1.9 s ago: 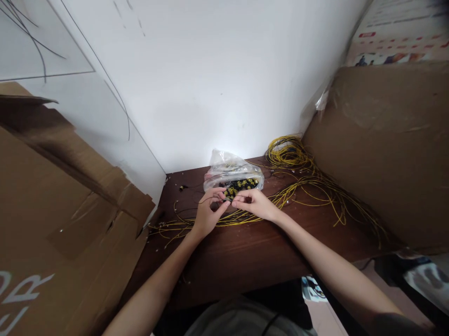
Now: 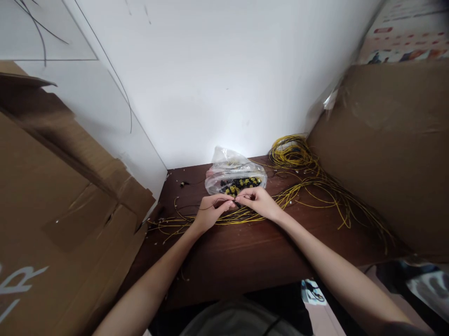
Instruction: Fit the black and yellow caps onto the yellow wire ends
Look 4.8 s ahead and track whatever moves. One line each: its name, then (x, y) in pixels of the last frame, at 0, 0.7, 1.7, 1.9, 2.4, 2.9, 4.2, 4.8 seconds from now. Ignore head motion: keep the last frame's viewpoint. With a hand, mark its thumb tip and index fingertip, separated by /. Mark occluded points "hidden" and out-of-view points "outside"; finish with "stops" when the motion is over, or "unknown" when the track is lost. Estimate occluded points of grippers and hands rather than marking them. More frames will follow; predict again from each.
right hand: (235, 200)/(236, 204) (237, 200)/(236, 202) (236, 196)/(237, 198) (238, 193)/(240, 195) (238, 193)/(240, 195) (237, 196)/(248, 201) (241, 190)/(247, 196) (236, 199)/(242, 204)

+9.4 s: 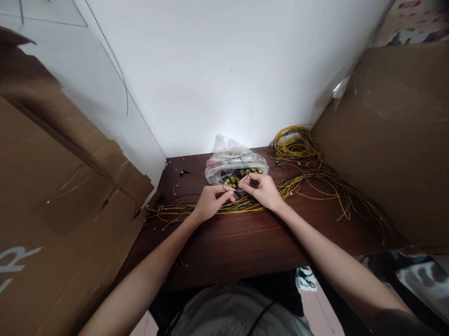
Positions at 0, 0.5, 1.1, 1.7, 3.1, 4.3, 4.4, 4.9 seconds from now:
thin black wire: (220, 191) (221, 191) (223, 190) (223, 190) (224, 189) (227, 188) stops
right hand: (240, 184)/(240, 186) (238, 190)/(239, 192) (239, 190)/(238, 191) (241, 187)/(241, 190) (240, 182)/(242, 193) (245, 175)/(245, 188) stops

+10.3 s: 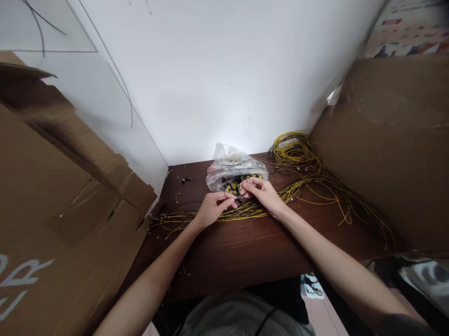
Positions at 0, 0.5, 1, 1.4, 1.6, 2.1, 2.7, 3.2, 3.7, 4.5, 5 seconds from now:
right hand: (242, 184)/(242, 187) (245, 184)/(242, 186) (246, 181)/(245, 184) (239, 195)/(240, 191) (238, 196)/(240, 192) (238, 195)/(241, 195) (238, 192)/(243, 196) (239, 190)/(245, 195) (243, 184)/(249, 190) (239, 191)/(248, 197) (236, 196)/(241, 200)

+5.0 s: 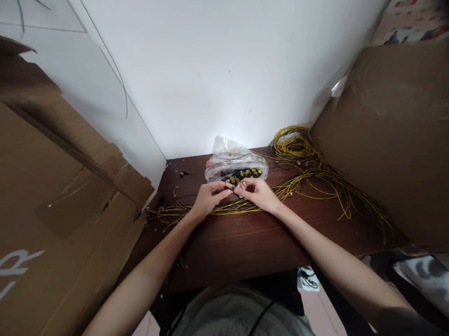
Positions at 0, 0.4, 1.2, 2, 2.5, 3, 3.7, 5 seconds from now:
small black and yellow cap: (231, 188) (225, 181) (224, 181) (230, 187) (232, 188) (232, 189) (233, 192) (232, 194)
left hand: (233, 193)/(233, 188) (228, 186)/(227, 182) (227, 185)/(226, 181) (232, 191)/(232, 185) (234, 193)/(232, 189) (233, 194)/(233, 190) (235, 197)/(232, 194) (233, 193)/(234, 197)

